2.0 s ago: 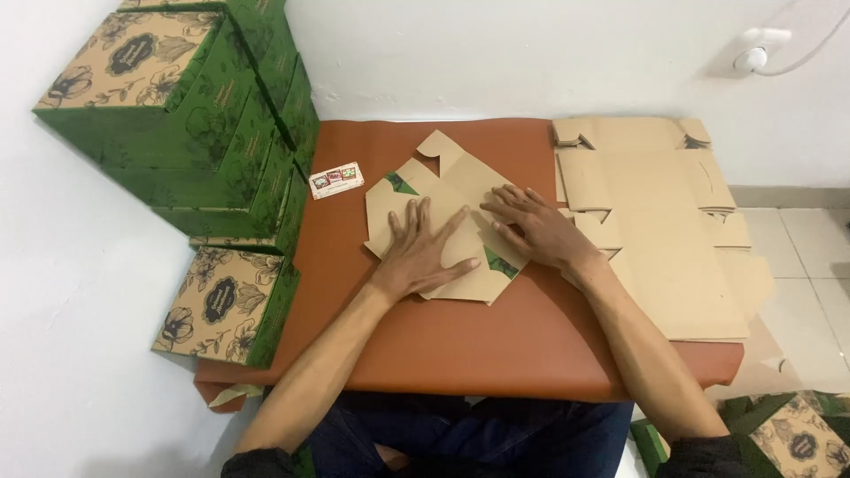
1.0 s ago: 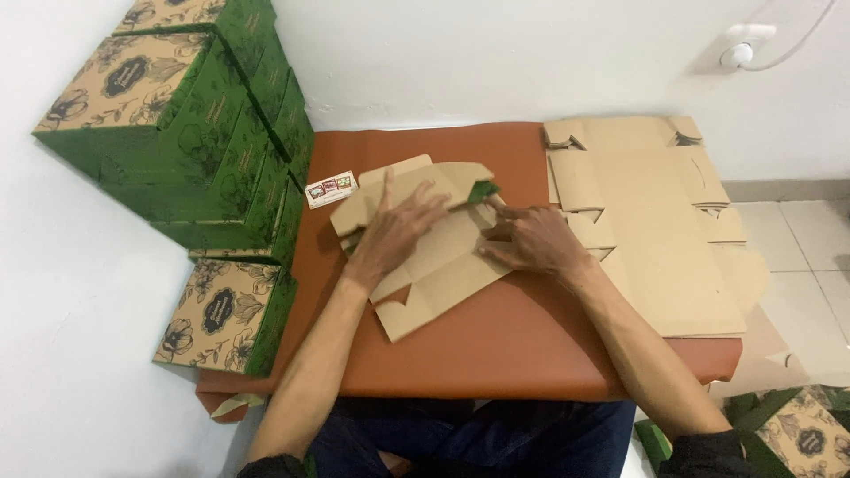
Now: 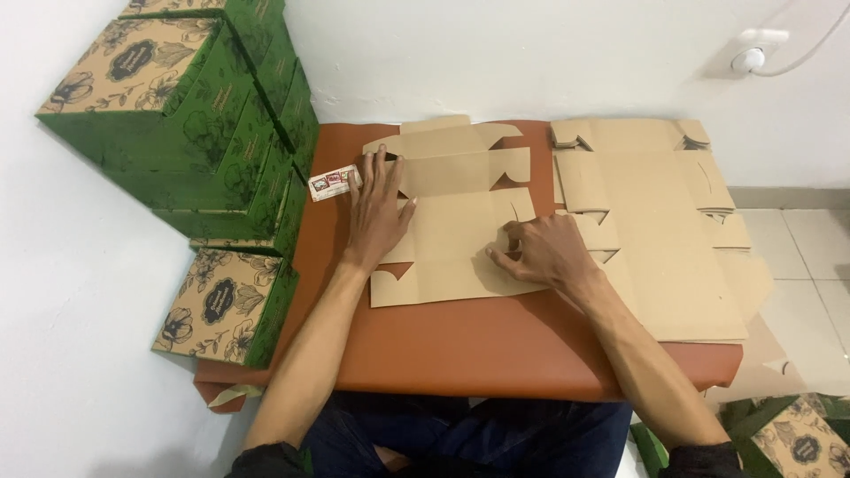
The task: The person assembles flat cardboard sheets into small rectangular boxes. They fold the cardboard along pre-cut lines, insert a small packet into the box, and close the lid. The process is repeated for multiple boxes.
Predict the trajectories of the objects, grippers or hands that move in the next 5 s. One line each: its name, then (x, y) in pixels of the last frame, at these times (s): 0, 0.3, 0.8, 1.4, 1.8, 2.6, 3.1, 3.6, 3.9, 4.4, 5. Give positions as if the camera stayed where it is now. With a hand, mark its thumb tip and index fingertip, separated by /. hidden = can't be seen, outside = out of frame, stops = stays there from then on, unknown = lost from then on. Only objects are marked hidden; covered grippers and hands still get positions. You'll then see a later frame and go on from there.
green and brown cardboard box: (449, 215) (450, 215) (453, 205) (454, 200) (455, 200) (454, 198) (457, 198) (454, 199) (456, 200) (458, 196) (457, 187)
left hand: (413, 201)/(401, 159) (402, 194)/(393, 148) (413, 197)/(412, 154) (433, 236)/(440, 208) (442, 259)/(443, 226) (441, 259)/(444, 227) (410, 207)/(385, 235) (403, 203)/(381, 245) (426, 206)/(418, 251) (466, 248)/(444, 247) (429, 223)/(421, 225)
right hand: (494, 252)/(516, 253) (498, 246)/(502, 238) (494, 235)/(491, 220) (498, 219)/(498, 202) (508, 209)/(514, 204) (470, 277)/(468, 239) (517, 232)/(524, 229) (487, 273)/(492, 249) (486, 278)/(491, 249) (488, 275)/(493, 245) (487, 222)/(492, 221)

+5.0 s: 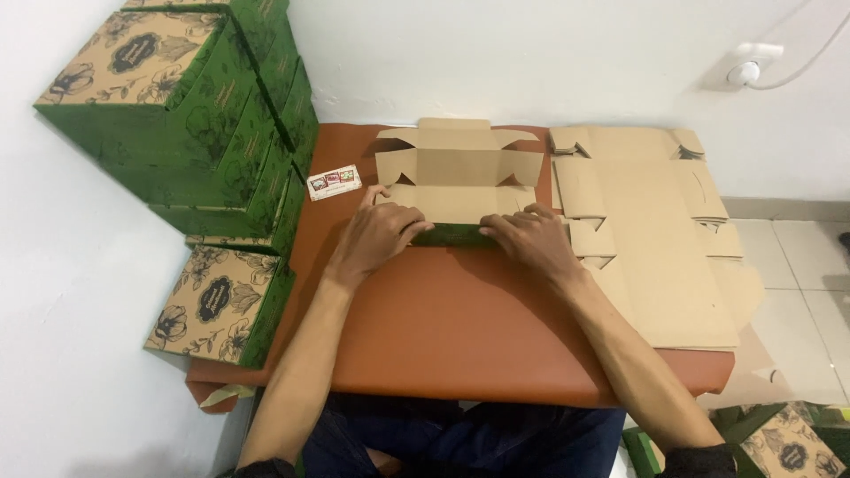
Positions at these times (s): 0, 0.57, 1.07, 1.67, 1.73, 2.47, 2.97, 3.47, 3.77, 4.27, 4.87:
green and brown cardboard box: (457, 191) (459, 194) (458, 193) (458, 209) stops
left hand: (429, 227)/(421, 228) (434, 221)/(445, 198) (447, 231)/(437, 225) (438, 277)/(446, 235) (438, 277)/(446, 235) (444, 268)/(447, 233) (405, 197)/(406, 177) (397, 180)/(404, 162) (446, 229)/(449, 207) (470, 261)/(452, 212) (411, 238)/(413, 192)
right hand: (486, 226)/(491, 226) (481, 222)/(467, 204) (478, 233)/(486, 224) (517, 208)/(517, 178) (512, 204)/(516, 177) (515, 185)/(508, 157) (476, 225)/(465, 212) (475, 228)/(465, 214) (475, 229)/(466, 213) (474, 227)/(464, 213) (532, 182)/(533, 162)

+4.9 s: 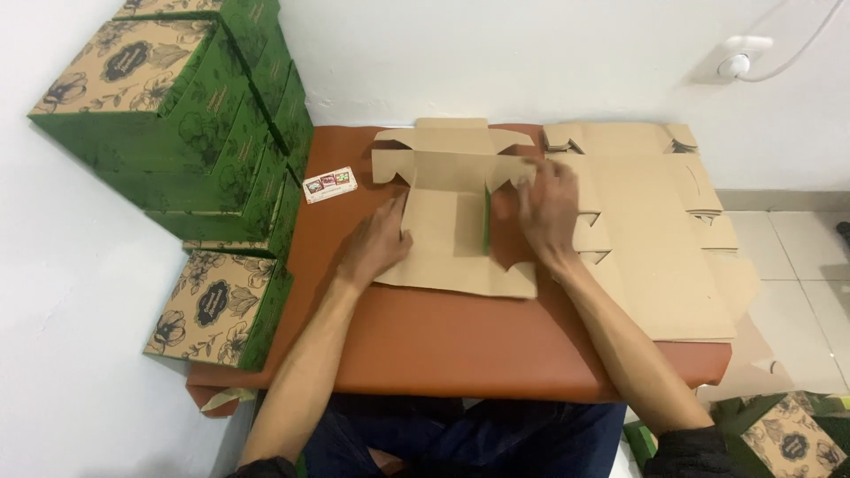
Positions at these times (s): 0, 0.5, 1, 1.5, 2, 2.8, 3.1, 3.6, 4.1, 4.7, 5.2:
green and brown cardboard box: (449, 212) (446, 220) (490, 199) (488, 201) (491, 189) (490, 185) (492, 185) (490, 184) (489, 187) (483, 182) (479, 184)
left hand: (405, 237)/(407, 192) (388, 220)/(391, 183) (411, 203)/(398, 163) (407, 261)/(438, 225) (446, 233)/(440, 227) (451, 216)/(452, 208) (452, 218)/(445, 214) (461, 223)/(447, 218) (451, 219)/(449, 204) (459, 227)/(462, 210) (454, 228)/(456, 205)
right hand: (525, 178)/(525, 158) (559, 162)/(555, 158) (617, 171)/(602, 164) (503, 236)/(500, 224) (482, 217)/(476, 211) (479, 219)/(470, 213) (475, 223)/(471, 213) (474, 229)/(471, 214) (575, 228)/(515, 196) (501, 219)/(499, 209) (486, 224)/(492, 217)

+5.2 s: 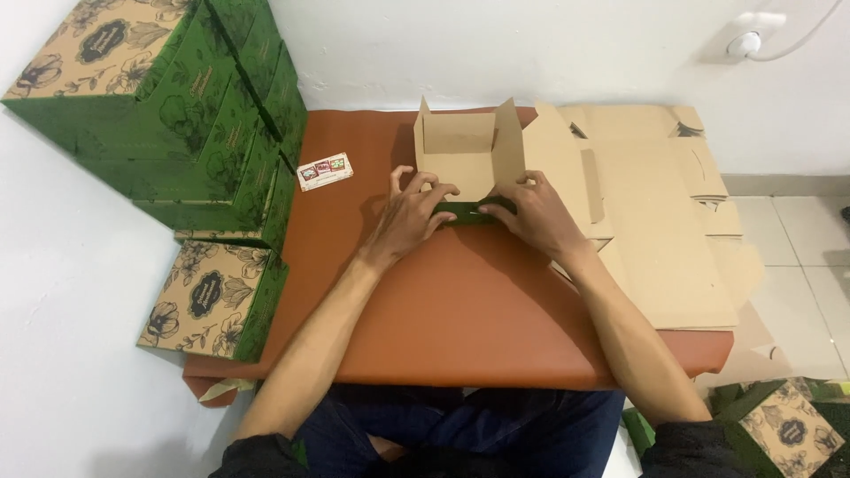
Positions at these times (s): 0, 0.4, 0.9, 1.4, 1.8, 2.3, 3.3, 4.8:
green and brown cardboard box: (478, 170) (477, 168) (477, 168) (478, 170) (466, 178) (464, 198) (442, 169) (451, 175)
left hand: (452, 216)/(455, 193) (451, 216)/(451, 193) (454, 219)/(455, 194) (450, 217)/(458, 194) (455, 227)/(457, 198) (410, 205)/(419, 182) (443, 222)/(451, 202) (448, 222)/(451, 192)
right hand: (485, 211)/(491, 205) (479, 212)/(489, 206) (476, 218)/(477, 207) (467, 209)/(475, 205) (474, 216)/(476, 215) (528, 173)/(513, 180) (492, 222)/(487, 216) (469, 221)/(479, 207)

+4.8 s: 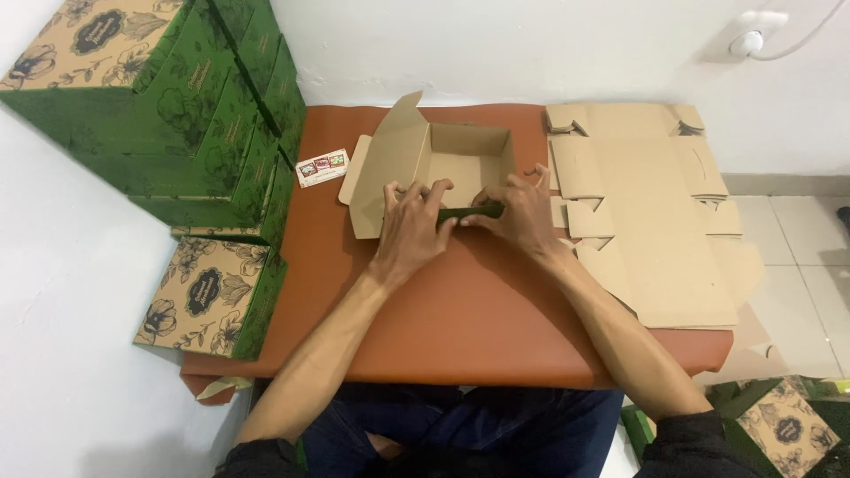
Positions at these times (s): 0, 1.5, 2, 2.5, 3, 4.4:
green and brown cardboard box: (452, 173) (451, 172) (451, 173) (450, 172) (465, 192) (469, 188)
small white printed packet: (321, 167) (321, 167) (321, 167) (321, 167) (321, 167) (400, 151)
left hand: (448, 220)/(451, 189) (444, 207)/(446, 201) (442, 211)/(441, 204) (445, 214)/(450, 209) (429, 208)/(432, 197) (379, 155)/(380, 147)
right hand: (469, 219)/(479, 205) (469, 221)/(477, 202) (465, 222)/(472, 203) (472, 203)/(474, 190) (514, 171)/(525, 171) (508, 172)/(515, 159)

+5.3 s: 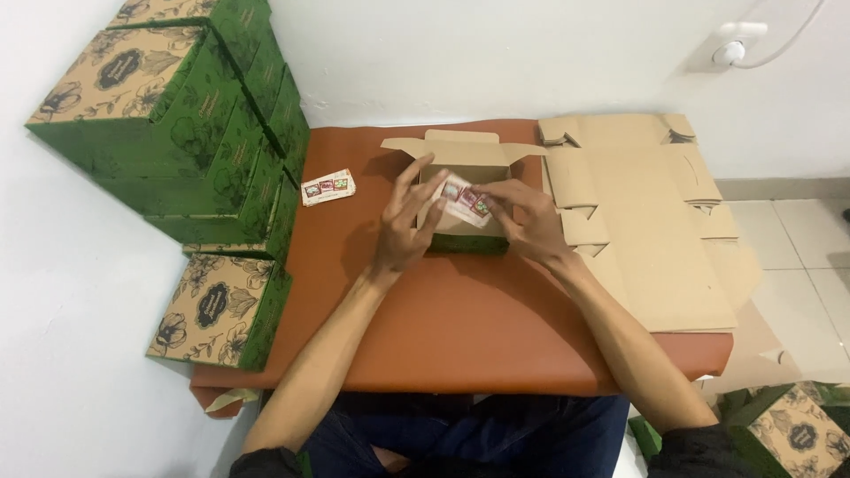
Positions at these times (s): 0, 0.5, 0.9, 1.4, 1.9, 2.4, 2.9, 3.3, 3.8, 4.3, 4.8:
small white printed packet: (464, 199) (456, 225) stops
left hand: (438, 200)/(446, 173) (406, 179)/(402, 160) (436, 217)/(409, 153) (393, 173)/(340, 138) (401, 183)/(399, 153) (414, 194)/(420, 167) (411, 189)/(417, 162) (421, 193)/(424, 163) (409, 182)/(419, 158) (412, 185)/(419, 157) (425, 191)/(421, 163)
right hand: (485, 198)/(473, 184) (527, 172)/(529, 152) (498, 188)/(533, 139) (531, 162)/(560, 143) (535, 173)/(536, 140) (516, 198)/(507, 157) (515, 199)/(504, 159) (515, 206)/(504, 165) (510, 206)/(498, 164) stops

